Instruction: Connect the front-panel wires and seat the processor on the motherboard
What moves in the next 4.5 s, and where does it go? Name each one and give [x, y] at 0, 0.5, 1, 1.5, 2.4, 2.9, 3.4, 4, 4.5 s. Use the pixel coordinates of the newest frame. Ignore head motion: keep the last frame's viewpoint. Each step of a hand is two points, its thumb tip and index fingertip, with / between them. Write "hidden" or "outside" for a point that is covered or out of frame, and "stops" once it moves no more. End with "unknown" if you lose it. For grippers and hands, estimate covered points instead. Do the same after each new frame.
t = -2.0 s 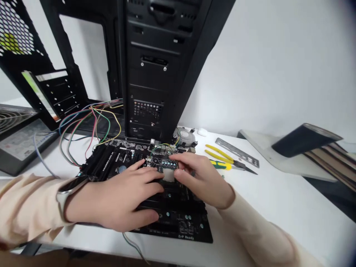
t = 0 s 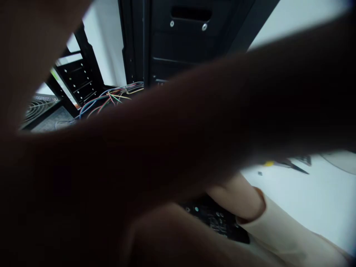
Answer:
yellow-handled needle-nose pliers: [276, 162] [276, 162] [276, 162] [276, 162] [253, 141] [252, 150] [250, 168] [216, 165] [214, 155]

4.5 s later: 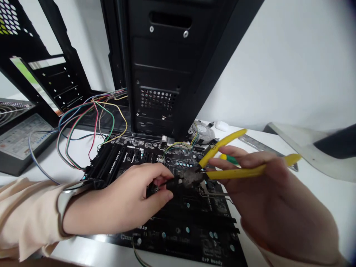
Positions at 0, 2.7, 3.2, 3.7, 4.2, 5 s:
yellow-handled needle-nose pliers: [205, 171] [220, 177] [210, 182] [200, 182] [197, 182] [209, 179]
left hand: [168, 190]/[171, 186] [166, 206]/[169, 188] stops
right hand: [267, 157]/[247, 168] [306, 180]/[265, 177] [286, 180]/[257, 170] [268, 180]/[237, 151] [233, 190]/[221, 158] [236, 189]/[237, 164]

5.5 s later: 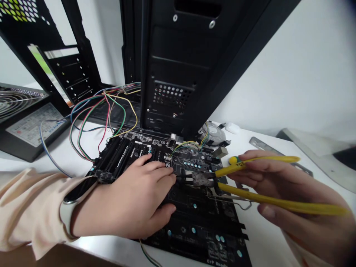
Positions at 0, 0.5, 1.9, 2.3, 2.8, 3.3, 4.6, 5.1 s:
yellow-handled needle-nose pliers: [218, 179] [211, 178] [212, 183] [212, 183] [274, 164] [318, 150] hidden [284, 196]
green and yellow screwdriver: [238, 162] [238, 162] [238, 162] [238, 162] [238, 162] [238, 162] [238, 162] [254, 167]
right hand: [250, 198]/[247, 163] [241, 195]/[240, 166] [242, 205]/[243, 184] [246, 205]/[243, 178] unknown

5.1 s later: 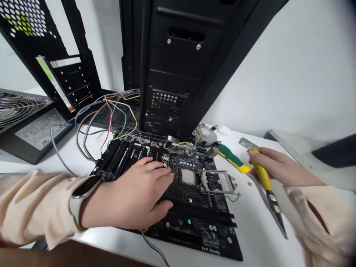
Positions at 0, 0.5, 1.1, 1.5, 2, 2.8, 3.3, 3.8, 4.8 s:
yellow-handled needle-nose pliers: [268, 189] [257, 167] [260, 173] [270, 177] stops
left hand: [169, 200]/[172, 186] [170, 200]/[171, 186] [170, 199]/[174, 179] [169, 197]/[174, 178] [167, 195]/[179, 178] [152, 202]/[165, 204] [148, 201]/[165, 195] [146, 201]/[163, 186] [155, 202]/[162, 205]
right hand: [246, 151]/[247, 157] [239, 156]/[245, 148] [241, 152]/[245, 146] [237, 150]/[237, 143] [228, 175]/[219, 173] [230, 210]/[224, 212] [225, 210]/[218, 217] [232, 193]/[227, 214] [223, 202]/[220, 209]

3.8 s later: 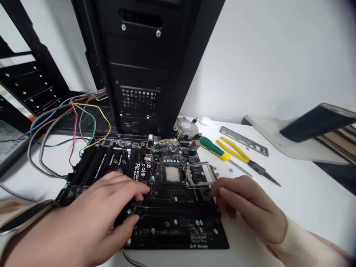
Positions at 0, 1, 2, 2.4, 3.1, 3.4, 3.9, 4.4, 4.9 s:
left hand: [128, 211]/[145, 191] [135, 212]/[144, 213] [139, 209]/[145, 216] [138, 210]/[142, 219] [124, 213]/[147, 210] [134, 212]/[149, 208] [132, 209]/[146, 201] [132, 209]/[146, 197] [131, 209]/[150, 188]
right hand: [212, 185]/[211, 206] [206, 195]/[204, 202] [206, 196]/[201, 201] [209, 204]/[198, 202] [208, 199]/[202, 202] [211, 201]/[204, 205] [208, 198]/[202, 200] [209, 198]/[204, 193] [209, 200]/[207, 199]

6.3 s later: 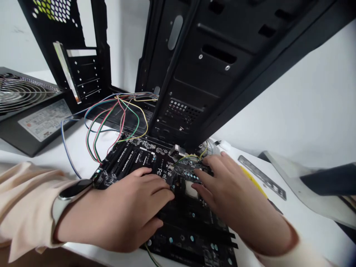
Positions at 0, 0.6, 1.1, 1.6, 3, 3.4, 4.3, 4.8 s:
left hand: [159, 219]/[174, 204] [157, 217]/[175, 206] [157, 217]/[176, 206] [158, 217]/[177, 206] [159, 219]/[179, 205] [160, 218]/[179, 208] [159, 220]/[174, 213] [159, 220]/[171, 214]
right hand: [196, 179]/[200, 180] [199, 191]/[202, 198] [193, 200]/[194, 195] [196, 200]/[193, 194] [197, 198]/[195, 196] [197, 197]/[193, 195] [193, 191]/[191, 190] [193, 190]/[192, 195]

